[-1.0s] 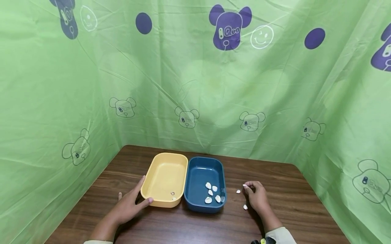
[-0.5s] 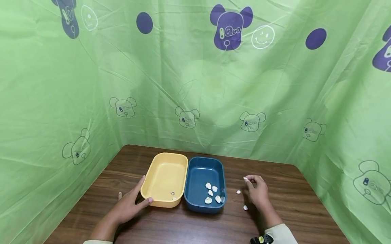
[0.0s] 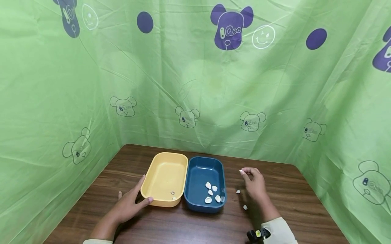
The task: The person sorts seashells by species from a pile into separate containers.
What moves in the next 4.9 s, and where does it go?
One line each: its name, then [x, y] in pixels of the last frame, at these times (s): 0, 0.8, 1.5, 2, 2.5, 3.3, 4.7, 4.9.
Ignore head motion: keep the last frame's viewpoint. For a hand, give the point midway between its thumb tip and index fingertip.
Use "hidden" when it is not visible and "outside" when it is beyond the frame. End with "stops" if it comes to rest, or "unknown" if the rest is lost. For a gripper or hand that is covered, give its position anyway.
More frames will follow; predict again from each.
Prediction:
small white seashell: [241, 171] [220, 165] [196, 169] [186, 171] [183, 176] [177, 184] stops
right hand: [241, 172] [219, 167] [194, 170] [184, 172] [181, 170] [193, 168] [235, 180] [240, 184]

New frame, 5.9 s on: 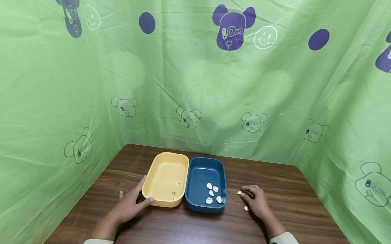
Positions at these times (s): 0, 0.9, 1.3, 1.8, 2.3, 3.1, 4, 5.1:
small white seashell: [239, 192] [239, 193] [240, 193] [240, 191] [241, 190] [241, 181] [224, 168] [189, 167]
right hand: [241, 193] [239, 195] [240, 196] [241, 196] [242, 195] [241, 184] [224, 172] [188, 169]

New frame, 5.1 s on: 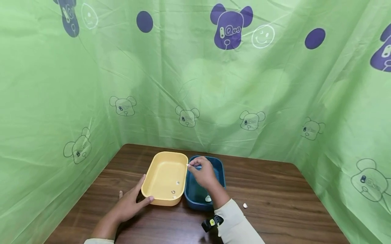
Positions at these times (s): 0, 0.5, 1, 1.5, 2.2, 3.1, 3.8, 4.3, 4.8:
small white seashell: [188, 165] [180, 166] [174, 188] stops
right hand: [187, 167] [179, 168] [181, 169] [194, 171] [222, 176] [241, 190] [244, 198] [243, 202] [244, 207]

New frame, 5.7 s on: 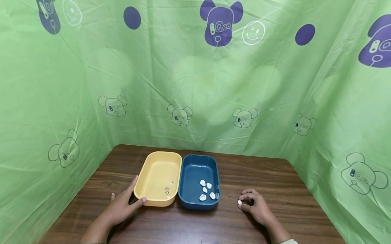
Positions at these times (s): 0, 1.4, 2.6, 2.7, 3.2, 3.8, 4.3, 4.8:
small white seashell: [239, 202] [239, 189] [209, 171] [204, 171] [186, 172] [174, 172] [173, 178] [172, 184]
right hand: [238, 205] [237, 190] [206, 172] [201, 172] [183, 174] [171, 174] [170, 171] [175, 172]

